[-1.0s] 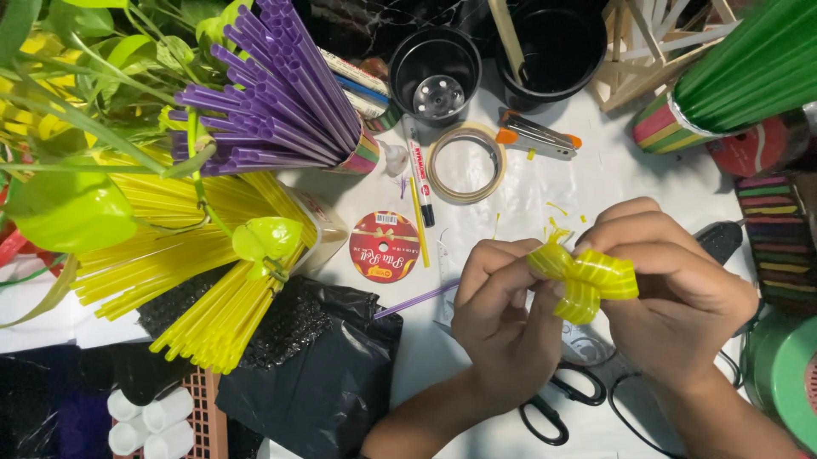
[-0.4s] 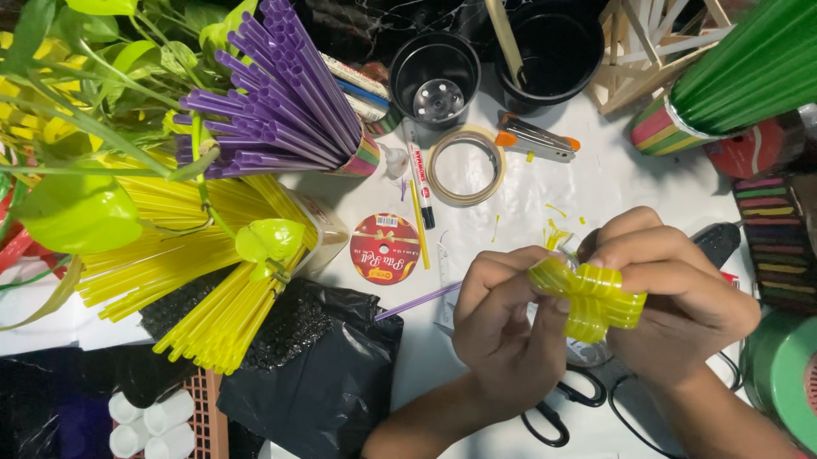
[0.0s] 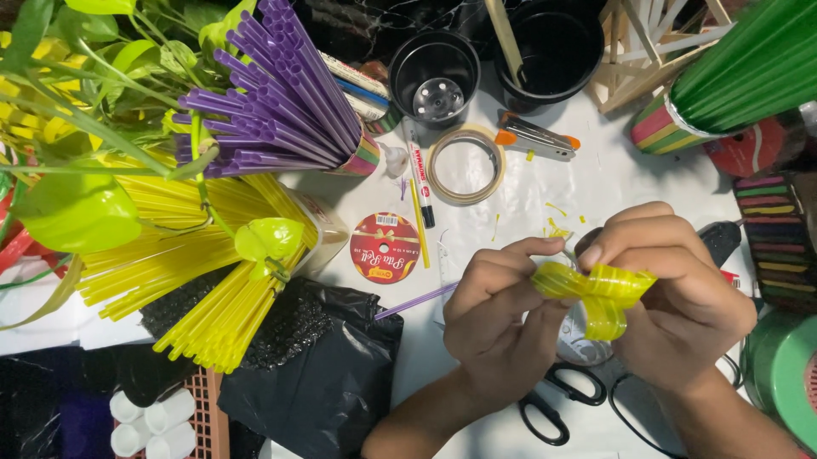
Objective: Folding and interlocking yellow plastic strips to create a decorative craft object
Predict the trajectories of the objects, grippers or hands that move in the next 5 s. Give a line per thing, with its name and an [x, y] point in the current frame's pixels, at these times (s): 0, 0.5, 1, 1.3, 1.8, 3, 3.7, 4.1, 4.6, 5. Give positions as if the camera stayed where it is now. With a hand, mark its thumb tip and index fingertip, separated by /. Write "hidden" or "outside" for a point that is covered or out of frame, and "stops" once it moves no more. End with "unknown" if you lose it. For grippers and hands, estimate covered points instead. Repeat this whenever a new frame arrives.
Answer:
yellow folded plastic strip flower: [594, 292] [608, 290] [605, 285] [603, 288] [572, 274] [591, 273] [576, 276] [575, 277] [603, 289] [601, 294]
left hand: [560, 294]/[557, 285] [576, 288]/[571, 294] [570, 283]/[563, 287] [572, 279]/[582, 273] [542, 282]/[550, 252] [578, 274]/[577, 262] [563, 285]/[567, 272] [567, 285]/[569, 272] [578, 295]/[582, 275] [589, 299]/[590, 283]
right hand: [595, 280]/[601, 271] [600, 271]/[625, 264] [584, 272]/[609, 267] [592, 296]/[619, 298] [574, 289]/[599, 222] [605, 296]/[617, 276] [590, 303]/[598, 272] [588, 300]/[600, 271] [639, 311]/[648, 296] [643, 300]/[624, 288]

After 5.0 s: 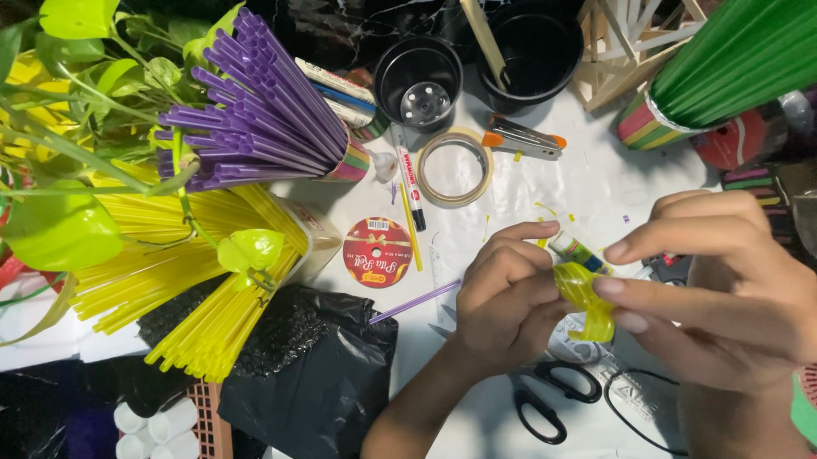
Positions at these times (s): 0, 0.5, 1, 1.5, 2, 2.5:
yellow folded plastic strip flower: [583, 295] [584, 290] [588, 280] [579, 277] [575, 278] [583, 292]
left hand: [570, 300]/[573, 283] [568, 293]/[570, 279] [568, 279]/[572, 274] [552, 274]/[561, 273] [547, 277]/[557, 275] [563, 292]/[574, 286]
right hand: [624, 299]/[606, 287] [616, 303]/[604, 279] [606, 316]/[594, 302] [582, 307]/[590, 297] [590, 326]/[592, 304] [583, 322]/[606, 300]

